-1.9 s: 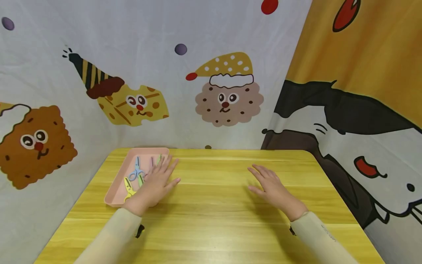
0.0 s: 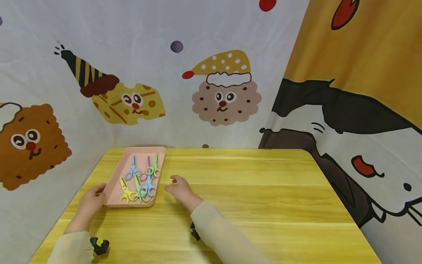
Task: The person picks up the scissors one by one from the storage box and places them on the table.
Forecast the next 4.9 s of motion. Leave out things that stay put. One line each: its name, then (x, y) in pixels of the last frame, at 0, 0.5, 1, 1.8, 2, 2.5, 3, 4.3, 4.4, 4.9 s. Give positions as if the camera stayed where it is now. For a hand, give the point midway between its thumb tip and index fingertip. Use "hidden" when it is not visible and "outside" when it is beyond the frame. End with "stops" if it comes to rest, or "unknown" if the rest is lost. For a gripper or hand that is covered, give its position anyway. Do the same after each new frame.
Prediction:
pink plastic tray: (135, 177) (134, 177) (134, 177) (142, 177) (144, 177) (149, 177) (157, 178) (173, 178) (175, 178) (182, 179)
blue scissors: (148, 186) (148, 185) (149, 184) (156, 185) (159, 185) (163, 185) (170, 186) (187, 188) (188, 188) (196, 188)
green scissors: (139, 188) (139, 189) (138, 189) (147, 189) (149, 189) (154, 189) (161, 189) (177, 191) (179, 191) (187, 191)
left hand: (103, 188) (103, 190) (102, 190) (112, 191) (114, 191) (120, 190) (128, 191) (146, 192) (147, 192) (155, 192)
right hand: (168, 182) (153, 188) (156, 190) (164, 191) (167, 191) (172, 191) (179, 192) (196, 193) (197, 193) (205, 194)

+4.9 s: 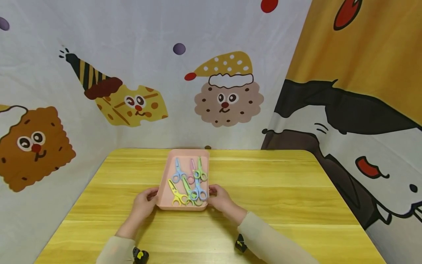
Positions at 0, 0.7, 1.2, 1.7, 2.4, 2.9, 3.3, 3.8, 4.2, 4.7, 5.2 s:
pink plastic tray: (185, 180) (196, 181) (202, 181) (209, 182) (213, 182) stops
blue scissors: (198, 189) (210, 191) (215, 191) (222, 192) (226, 192) (226, 192) (226, 192) (226, 192) (226, 192) (226, 192) (222, 194)
green scissors: (189, 192) (200, 193) (207, 194) (213, 194) (218, 196) stops
left hand: (158, 193) (171, 194) (177, 195) (184, 196) (189, 197) (189, 197) (189, 197) (189, 193) (190, 188) stops
right hand: (208, 195) (220, 197) (226, 197) (232, 199) (238, 198) (238, 198) (237, 197) (238, 198) (238, 198) (236, 189) (220, 195)

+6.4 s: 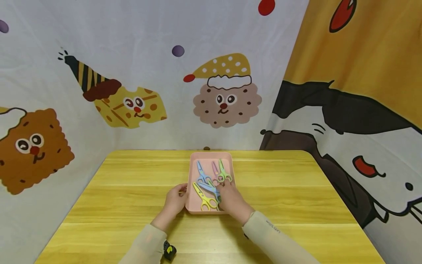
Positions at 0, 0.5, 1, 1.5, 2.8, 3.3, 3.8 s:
blue scissors: (214, 190) (215, 189) (223, 177) (234, 173) (249, 172) stops
right hand: (220, 196) (221, 195) (226, 183) (235, 178) (251, 178) stops

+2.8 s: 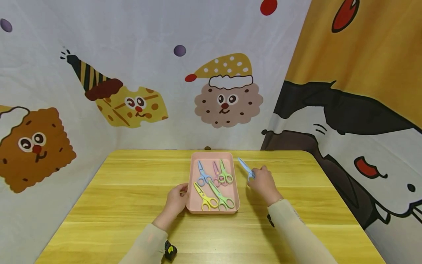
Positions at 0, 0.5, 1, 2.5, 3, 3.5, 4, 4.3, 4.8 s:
right hand: (252, 178) (253, 181) (252, 181) (249, 179) (248, 179) (248, 179) (249, 176) (246, 170) (228, 174)

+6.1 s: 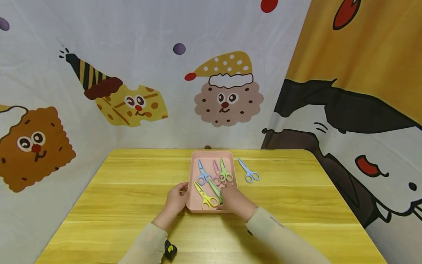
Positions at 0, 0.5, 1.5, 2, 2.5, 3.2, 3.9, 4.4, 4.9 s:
green scissors: (219, 194) (215, 195) (215, 194) (216, 195) (217, 191) (217, 183) (222, 178) (227, 175) (230, 174)
right hand: (220, 202) (219, 202) (222, 202) (223, 201) (222, 194) (222, 183) (227, 183) (231, 183) (233, 180)

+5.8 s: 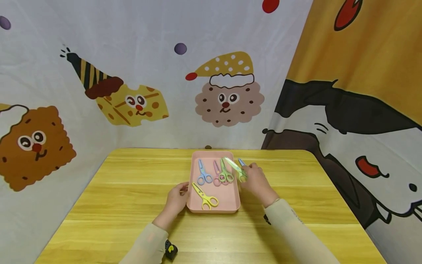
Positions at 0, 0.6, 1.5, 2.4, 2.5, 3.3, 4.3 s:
green scissors: (239, 171) (246, 170) (255, 168) (264, 168) (264, 168) (270, 170) (273, 173)
right hand: (243, 176) (249, 175) (258, 174) (266, 173) (267, 173) (274, 175) (277, 178)

